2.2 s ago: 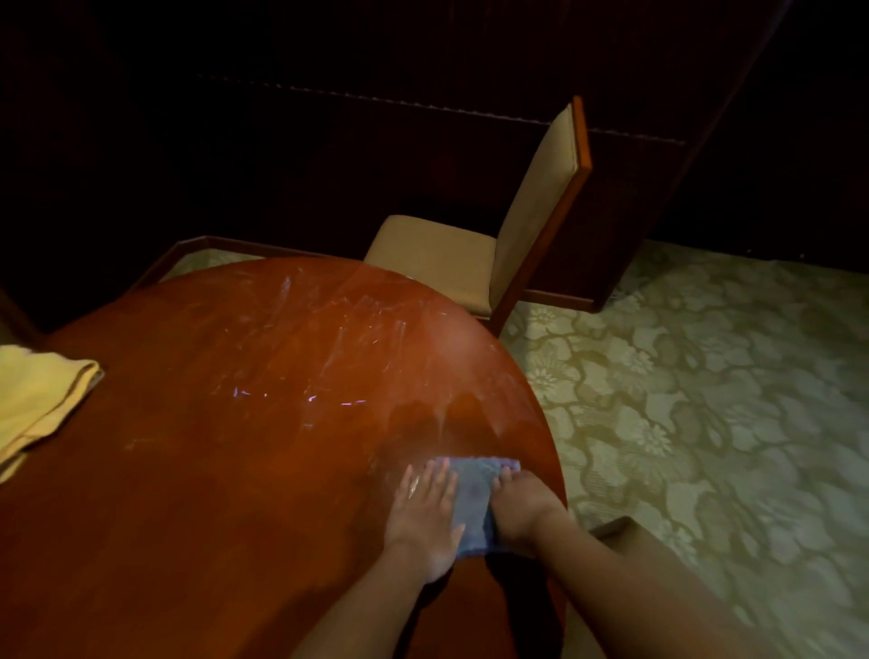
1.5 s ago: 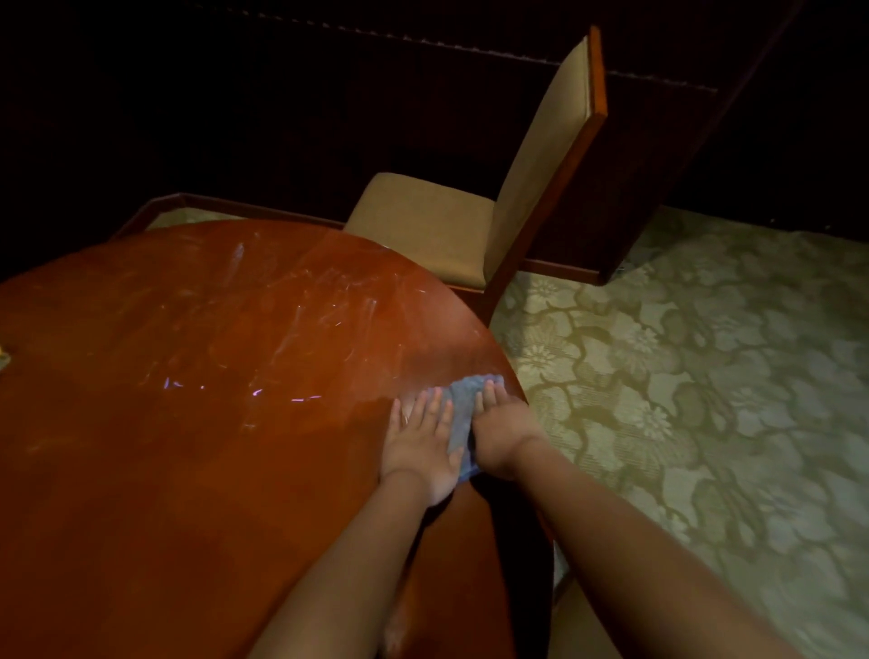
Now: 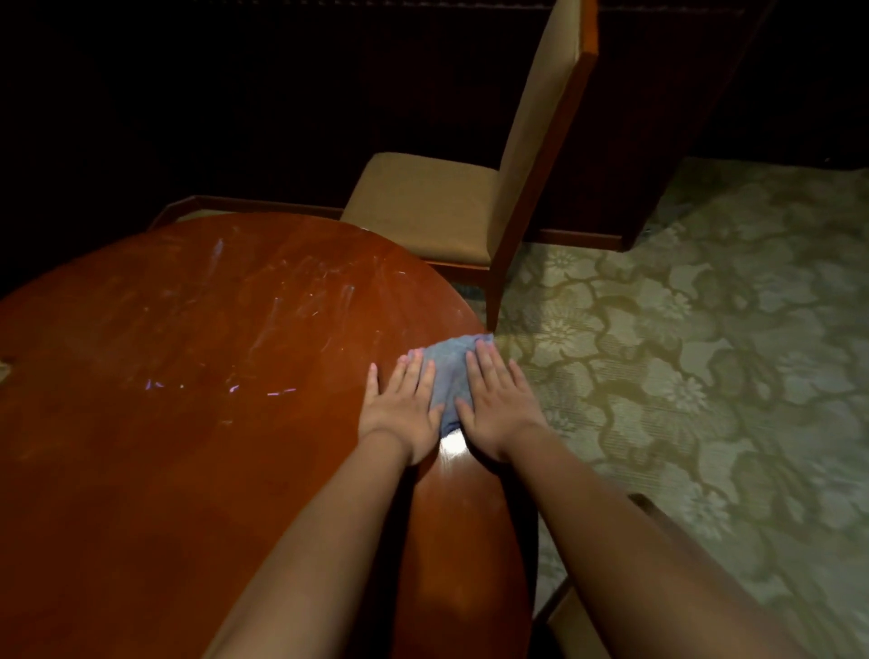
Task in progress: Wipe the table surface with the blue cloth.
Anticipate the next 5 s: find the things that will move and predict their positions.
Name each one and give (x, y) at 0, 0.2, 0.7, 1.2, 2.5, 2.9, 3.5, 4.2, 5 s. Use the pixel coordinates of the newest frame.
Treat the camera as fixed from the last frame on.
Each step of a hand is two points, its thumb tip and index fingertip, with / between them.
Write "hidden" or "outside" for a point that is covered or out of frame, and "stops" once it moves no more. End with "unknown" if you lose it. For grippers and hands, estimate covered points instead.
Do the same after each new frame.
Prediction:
blue cloth: (449, 382) (453, 421) (452, 592) outside (480, 500) outside outside outside (325, 517)
left hand: (439, 394)/(428, 353) (443, 435)/(430, 387) (437, 620)/(423, 543) outside/(401, 612) (467, 518)/(455, 455) outside/(431, 589) outside outside (315, 542)/(299, 478)
right hand: (457, 388)/(473, 343) (467, 443)/(480, 382) (466, 604)/(500, 565) outside/(472, 617) (487, 517)/(513, 461) outside/(500, 616) outside outside (342, 529)/(342, 452)

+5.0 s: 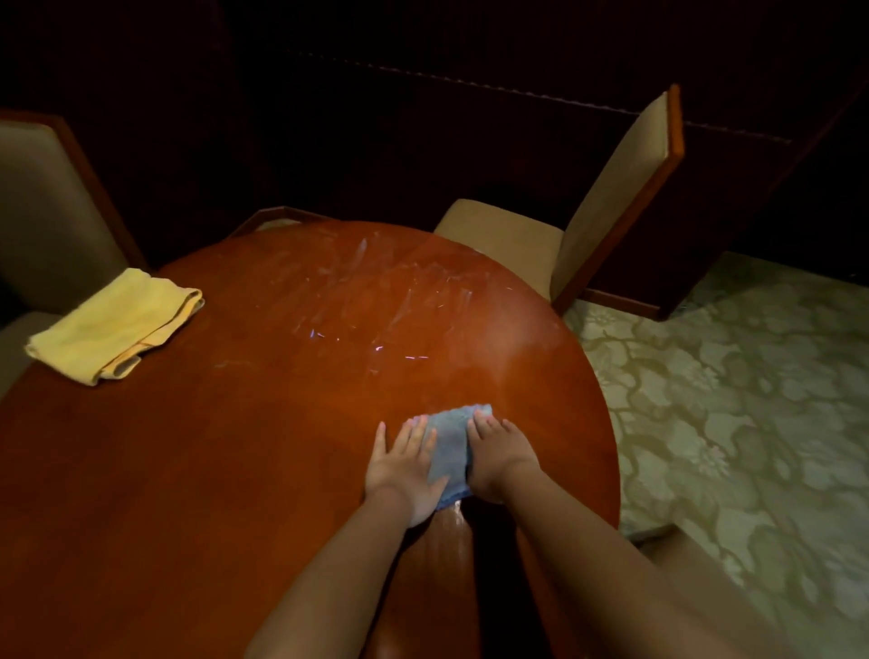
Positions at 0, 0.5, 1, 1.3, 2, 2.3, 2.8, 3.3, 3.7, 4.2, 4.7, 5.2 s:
blue cloth: (451, 454) (450, 377) (444, 406) (417, 426) (394, 359) (396, 384) (400, 411) (398, 353) (399, 362) (422, 440) (423, 432) (423, 382)
left hand: (447, 468)/(432, 421) (450, 388)/(432, 354) (441, 421)/(424, 381) (414, 442)/(396, 399) (395, 371)/(374, 336) (397, 401)/(373, 359) (389, 413)/(377, 380) (389, 354)/(376, 327) (390, 365)/(375, 336) (416, 445)/(399, 404) (415, 425)/(403, 389) (416, 381)/(405, 351)
right hand: (465, 465)/(466, 409) (461, 384)/(463, 345) (457, 415)/(459, 371) (427, 434)/(430, 388) (401, 370)/(405, 332) (403, 396)/(409, 355) (405, 424)/(415, 382) (401, 365)/(411, 331) (403, 374)/(414, 339) (427, 455)/(442, 408) (431, 424)/(440, 429) (430, 378)/(436, 348)

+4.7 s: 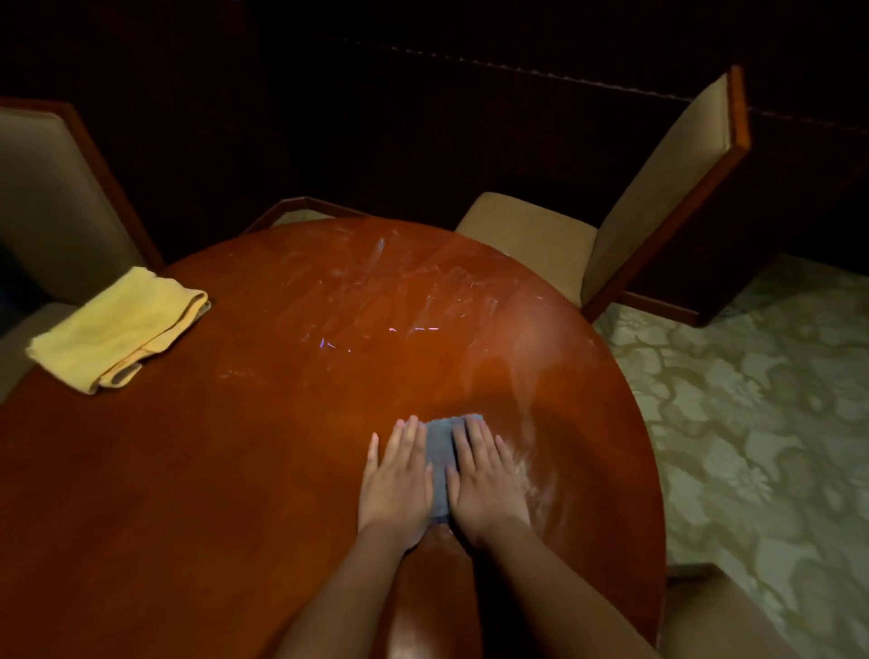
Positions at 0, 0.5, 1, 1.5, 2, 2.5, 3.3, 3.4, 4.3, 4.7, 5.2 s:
blue cloth: (440, 463) (442, 405) (465, 514) (512, 443) (510, 372) (523, 453) (528, 335) (528, 335) (576, 435) (568, 351) (565, 331)
left hand: (431, 457)/(420, 414) (435, 404)/(423, 368) (455, 511)/(439, 461) (504, 433)/(488, 393) (503, 371)/(489, 338) (519, 452)/(499, 405) (524, 332)/(511, 302) (524, 333)/(509, 302) (569, 431)/(548, 392) (563, 352)/(543, 320) (559, 328)/(537, 301)
right hand: (449, 456)/(459, 457) (450, 402)/(458, 367) (476, 517)/(488, 461) (531, 444)/(532, 399) (520, 372)/(529, 339) (539, 454)/(547, 413) (534, 336)/(541, 306) (534, 336)/(541, 307) (602, 436)/(590, 396) (571, 349)/(576, 317) (573, 328)/(568, 301)

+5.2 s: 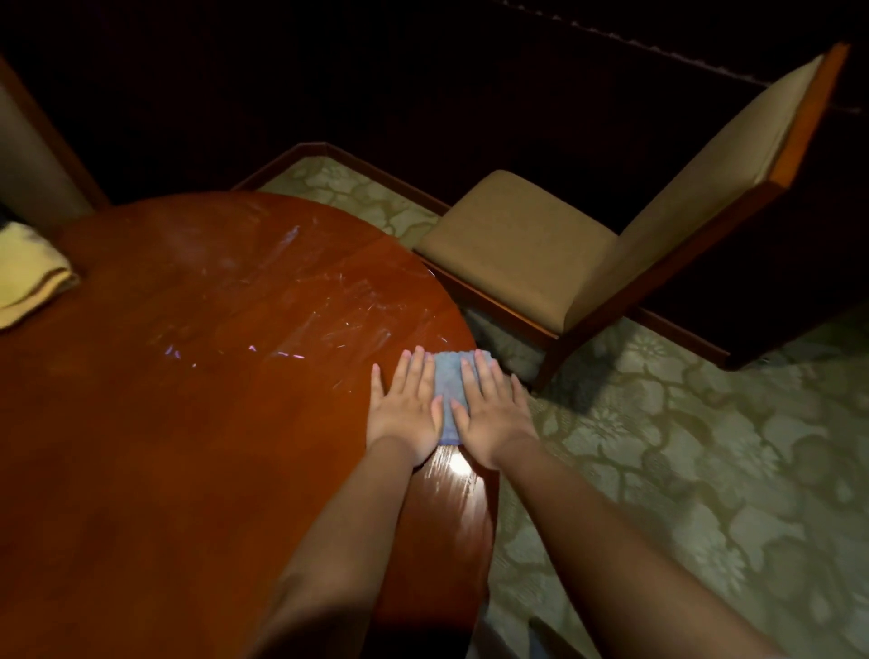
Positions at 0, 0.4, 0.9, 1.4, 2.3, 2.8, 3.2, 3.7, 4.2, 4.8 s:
blue cloth: (448, 393) (453, 427) (435, 371) (416, 329) (404, 288) (421, 313) (403, 301) (386, 371) (363, 402) (324, 347)
left hand: (438, 389)/(426, 347) (445, 429)/(431, 384) (433, 372)/(414, 334) (416, 332)/(391, 299) (398, 290)/(376, 262) (413, 311)/(391, 278) (399, 300)/(377, 270) (388, 376)/(357, 342) (363, 404)/(333, 368) (325, 352)/(292, 322)
right hand: (455, 393)/(468, 353) (463, 435)/(467, 382) (437, 370)/(444, 330) (419, 328)/(421, 293) (408, 291)/(415, 257) (420, 312)/(438, 283) (405, 295)/(412, 263) (395, 374)/(389, 328) (370, 404)/(371, 353) (332, 348)/(328, 307)

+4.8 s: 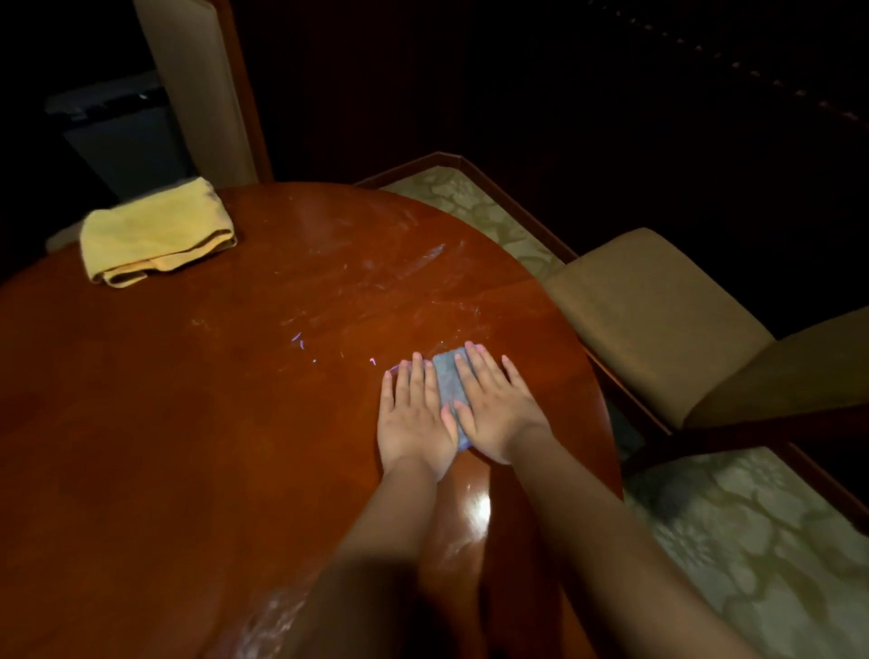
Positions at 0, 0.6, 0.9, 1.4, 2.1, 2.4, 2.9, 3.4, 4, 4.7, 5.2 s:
blue cloth: (449, 389) (441, 427) (430, 465) (428, 457) (421, 403) (420, 379) (433, 423) (440, 460) (439, 476) (384, 551) (367, 456)
left hand: (449, 394)/(424, 352) (434, 429)/(410, 382) (416, 466)/(394, 417) (405, 444)/(386, 404) (406, 393)/(375, 357) (416, 371)/(388, 333) (426, 416)/(386, 385) (406, 448)/(381, 413) (375, 464)/(387, 465) (309, 542)/(317, 539) (303, 427)/(315, 426)
right hand: (462, 397)/(462, 344) (451, 426)/(457, 375) (445, 456)/(442, 401) (450, 438)/(438, 389) (438, 384)/(437, 339) (431, 364)/(427, 321) (449, 404)/(436, 356) (452, 418)/(436, 397) (458, 423)/(440, 421) (396, 477)/(384, 475) (398, 399)/(383, 391)

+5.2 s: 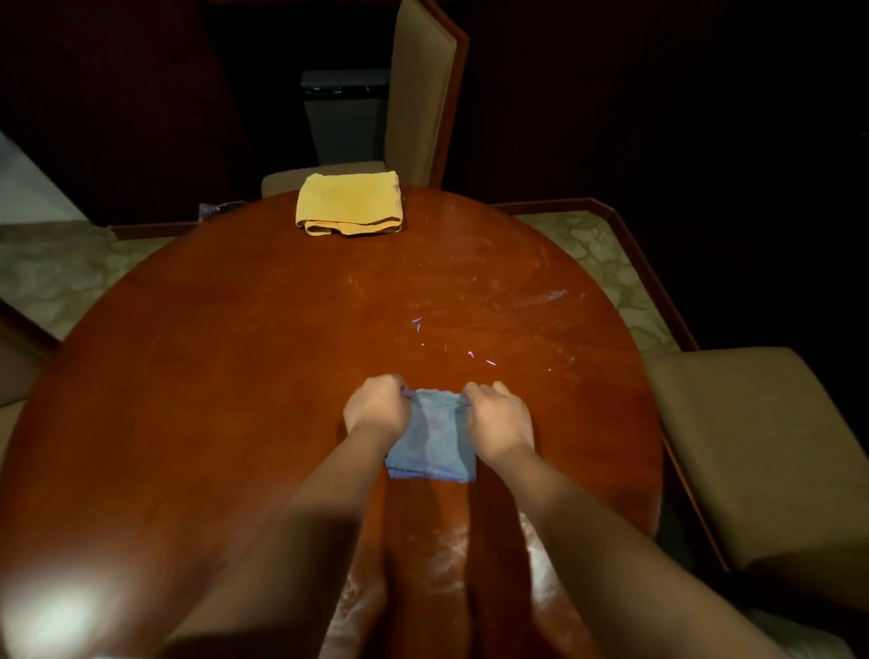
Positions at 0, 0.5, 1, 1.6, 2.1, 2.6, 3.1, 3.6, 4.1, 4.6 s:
blue cloth: (434, 435) (421, 370) (428, 339) (476, 350) (487, 389) (493, 380) (540, 413) (544, 362) (544, 330) (538, 396)
left hand: (398, 390)/(406, 394) (382, 331)/(389, 332) (396, 295)/(402, 295) (449, 334)/(461, 297) (461, 379)/(446, 339) (472, 370)/(470, 342) (522, 402)/(517, 363) (528, 354)/(518, 320) (531, 329)/(515, 299) (515, 402)/(509, 367)
right hand: (477, 402)/(467, 391) (457, 341)/(451, 335) (458, 317)/(460, 313) (507, 346)/(511, 353) (505, 411)/(503, 377) (484, 385)/(488, 347) (530, 420)/(540, 400) (535, 369)/(540, 356) (534, 332)/(532, 305) (529, 405)/(526, 367)

